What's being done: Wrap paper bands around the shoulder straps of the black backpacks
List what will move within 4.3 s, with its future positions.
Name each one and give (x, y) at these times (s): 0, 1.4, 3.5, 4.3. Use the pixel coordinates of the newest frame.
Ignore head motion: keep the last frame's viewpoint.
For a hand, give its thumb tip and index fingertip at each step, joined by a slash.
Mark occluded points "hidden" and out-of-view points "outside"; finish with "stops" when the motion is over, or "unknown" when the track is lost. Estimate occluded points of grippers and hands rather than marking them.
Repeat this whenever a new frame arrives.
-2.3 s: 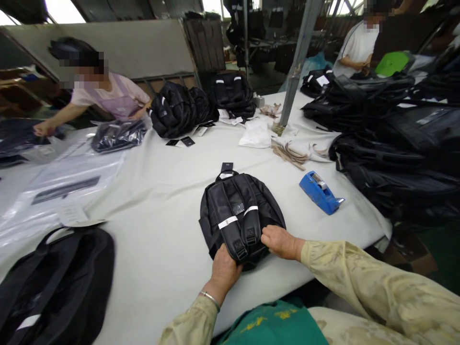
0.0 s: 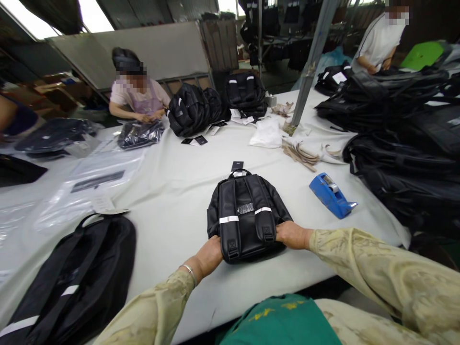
black backpack: (247, 217) (236, 198) (245, 221) (247, 218)
left hand: (225, 249)/(227, 253) (207, 195)/(207, 192) unknown
right hand: (278, 239)/(275, 241) (248, 181)/(246, 177) (270, 216)/(261, 207) (278, 251)/(263, 240)

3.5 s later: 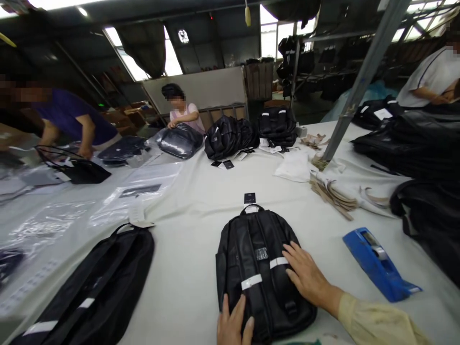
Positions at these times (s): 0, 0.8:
right hand: (292, 273)/(283, 257) (299, 328)/(281, 303)

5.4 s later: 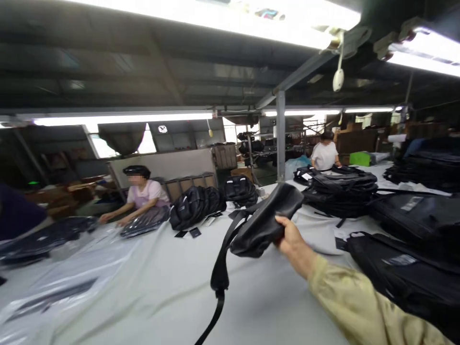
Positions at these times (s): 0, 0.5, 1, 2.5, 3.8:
black backpack: (266, 222) outside outside outside outside
right hand: (274, 221)/(274, 218) outside outside outside outside

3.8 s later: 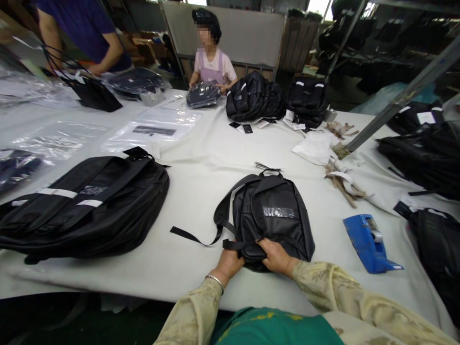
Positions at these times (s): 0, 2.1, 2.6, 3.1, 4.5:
black backpack: (272, 220) (266, 245) (267, 235) (264, 223) (268, 210)
right hand: (266, 257)/(255, 243) (289, 293)/(279, 281) (301, 239)/(294, 233) (281, 201)/(278, 193) (280, 198)/(278, 198)

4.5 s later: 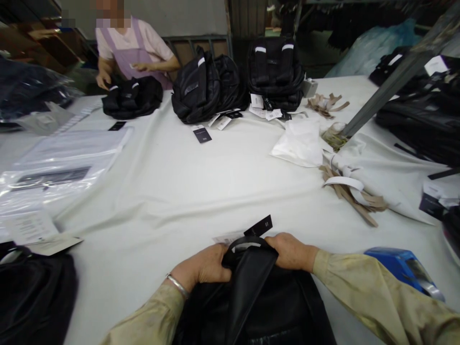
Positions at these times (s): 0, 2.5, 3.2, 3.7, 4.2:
black backpack: (253, 307) outside outside outside outside
left hand: (232, 279)/(237, 272) outside outside (311, 326)/(304, 321) (305, 339)/(299, 336)
right hand: (270, 258)/(268, 253) outside outside unknown

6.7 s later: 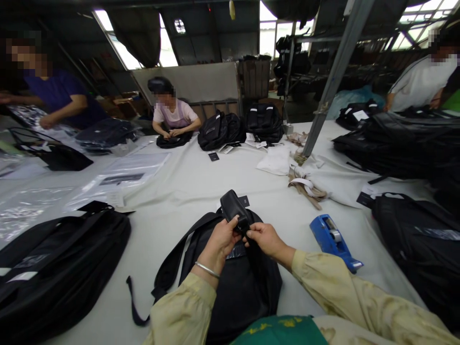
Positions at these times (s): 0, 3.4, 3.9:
black backpack: (234, 273) (234, 228) (234, 228)
white paper band: hidden (299, 190) (290, 191)
right hand: (247, 236)/(249, 239) (294, 200)/(295, 198) (295, 186)/(295, 185)

